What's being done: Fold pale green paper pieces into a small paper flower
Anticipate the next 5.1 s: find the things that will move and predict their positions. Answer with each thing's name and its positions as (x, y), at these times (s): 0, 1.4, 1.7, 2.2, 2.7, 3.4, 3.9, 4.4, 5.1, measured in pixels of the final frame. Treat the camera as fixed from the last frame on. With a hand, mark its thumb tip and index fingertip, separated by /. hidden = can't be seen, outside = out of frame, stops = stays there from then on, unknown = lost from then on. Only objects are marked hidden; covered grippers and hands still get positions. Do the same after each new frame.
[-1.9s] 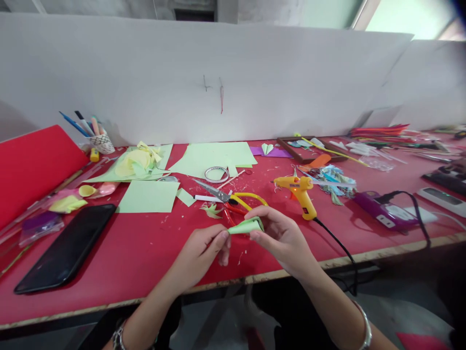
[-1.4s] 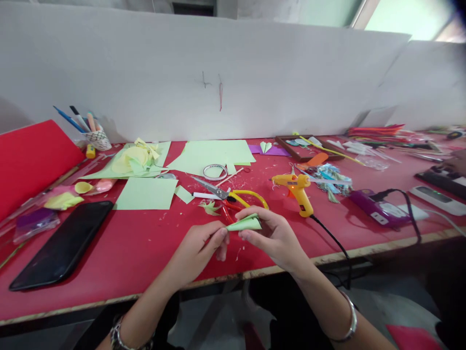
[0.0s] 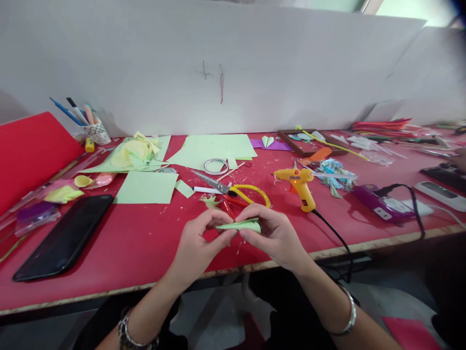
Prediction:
pale green rolled paper cone: (242, 226) (247, 230) (248, 232) (248, 231) (244, 229) (244, 233) (245, 236) (239, 229) (236, 230)
left hand: (235, 229)/(232, 226) (235, 232)/(232, 230) (236, 234)/(231, 234) (234, 232)/(230, 232) (230, 227)/(227, 226) (232, 230)/(228, 228) (233, 231)/(230, 229) (227, 225)/(224, 223) (218, 217)/(220, 219)
right hand: (240, 232)/(238, 223) (246, 238)/(243, 229) (247, 240)/(249, 232) (247, 239)/(255, 231) (269, 228)/(251, 221) (249, 234)/(241, 229) (246, 235)/(241, 234) (254, 231)/(248, 233) (253, 234)/(247, 238)

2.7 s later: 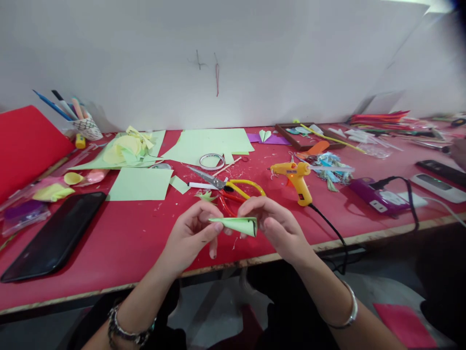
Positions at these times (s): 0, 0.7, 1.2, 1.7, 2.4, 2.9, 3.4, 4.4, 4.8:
pale green rolled paper cone: (238, 225) (238, 229) (239, 232) (233, 225) (230, 226) (230, 231) (225, 211) (236, 213) (237, 212)
left hand: (223, 223)/(220, 222) (226, 226)/(223, 224) (227, 227)/(224, 225) (221, 221)/(218, 219) (212, 213)/(214, 215) (213, 215)/(215, 216) (204, 208)/(207, 209) (229, 226)/(230, 215) (228, 222)/(231, 215)
right hand: (263, 224)/(244, 216) (243, 230)/(235, 225) (240, 231)/(235, 230) (249, 227)/(242, 229) (247, 230)/(241, 234) (245, 243)/(227, 223) (254, 208)/(247, 217) (235, 216)/(239, 216) (233, 217)/(241, 221)

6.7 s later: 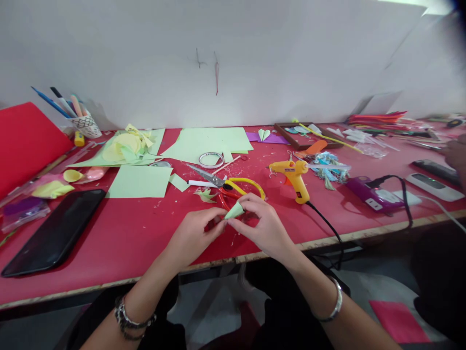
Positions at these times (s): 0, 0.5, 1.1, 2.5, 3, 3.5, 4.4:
left hand: (225, 220)/(229, 219) (228, 222)/(229, 230) (227, 224)/(228, 232) (222, 220)/(217, 222) (220, 215)/(215, 214) (221, 221)/(220, 215) (230, 222)/(223, 242)
right hand: (229, 219)/(231, 218) (236, 213)/(233, 216) (231, 220)/(232, 221) (238, 208)/(238, 216) (243, 203)/(242, 209) (235, 209)/(237, 213) (237, 213)/(238, 214)

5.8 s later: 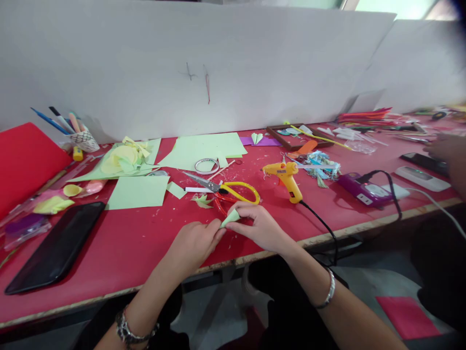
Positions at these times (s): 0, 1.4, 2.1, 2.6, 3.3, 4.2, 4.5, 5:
pale green rolled paper cone: (231, 218) (235, 210) (227, 213) (216, 213) (229, 234) stops
left hand: (223, 229)/(213, 238) (219, 225)/(226, 209) (217, 220)/(222, 214) (196, 209)/(202, 204) (218, 222)/(223, 220) (218, 223)/(222, 222) (217, 222)/(221, 222) (217, 222)/(224, 219)
right hand: (227, 224)/(227, 229) (233, 214)/(230, 214) (231, 213)/(226, 216) (241, 200)/(235, 202) (224, 222)/(218, 237) (222, 224)/(222, 233) (223, 219)/(221, 232) (223, 219)/(218, 234)

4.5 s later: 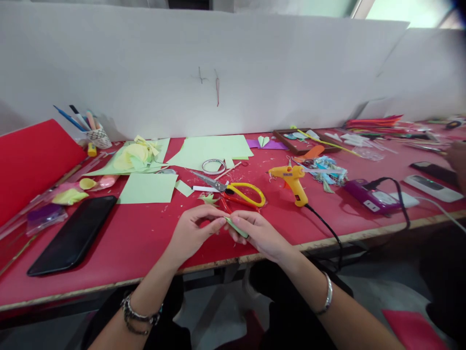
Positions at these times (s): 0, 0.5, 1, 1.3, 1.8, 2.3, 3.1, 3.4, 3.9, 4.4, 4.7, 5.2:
pale green rolled paper cone: (237, 227) (237, 229) (237, 229) (236, 228) (235, 223) (238, 221) (231, 227) (230, 222) (227, 227) (235, 218) (234, 220) (231, 223)
left hand: (225, 219)/(229, 220) (224, 219)/(231, 217) (226, 217)/(229, 217) (226, 216)/(227, 217) (228, 216)/(230, 216) (225, 213)/(226, 215) (227, 215)/(236, 213) (227, 214)/(234, 215) (232, 218)/(235, 217) (235, 217)/(239, 236) (229, 218)/(224, 242) (230, 217)/(233, 239)
right hand: (231, 217)/(228, 229) (230, 217)/(225, 231) (230, 218)/(224, 232) (228, 218)/(228, 232) (231, 218)/(233, 232) (227, 221)/(227, 229) (230, 221)/(221, 235) (230, 218)/(229, 237) (234, 214)/(229, 210) (237, 215)/(238, 213) (235, 222)/(232, 216) (236, 217)/(233, 219)

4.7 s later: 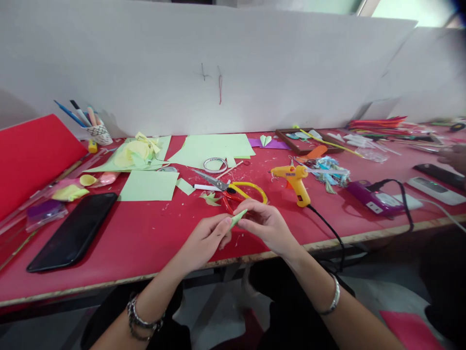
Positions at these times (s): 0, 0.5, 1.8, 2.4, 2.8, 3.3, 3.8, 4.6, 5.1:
pale green rolled paper cone: (236, 220) (234, 223) (225, 212) (223, 211) (224, 213) (225, 215) (229, 212) (225, 209) (215, 215)
left hand: (231, 217)/(225, 242) (232, 217)/(234, 239) (231, 216)/(231, 215) (228, 213)/(226, 211) (230, 215)/(231, 216) (232, 221)/(232, 223) (227, 210)/(238, 214) (223, 212)/(216, 190) (229, 215)/(235, 210)
right hand: (238, 222)/(234, 215) (239, 216)/(235, 218) (235, 220)/(233, 213) (240, 219)/(235, 211) (240, 219)/(238, 217) (238, 225)/(239, 223) (237, 217)/(234, 212) (232, 222)/(225, 211) (226, 230)/(218, 225)

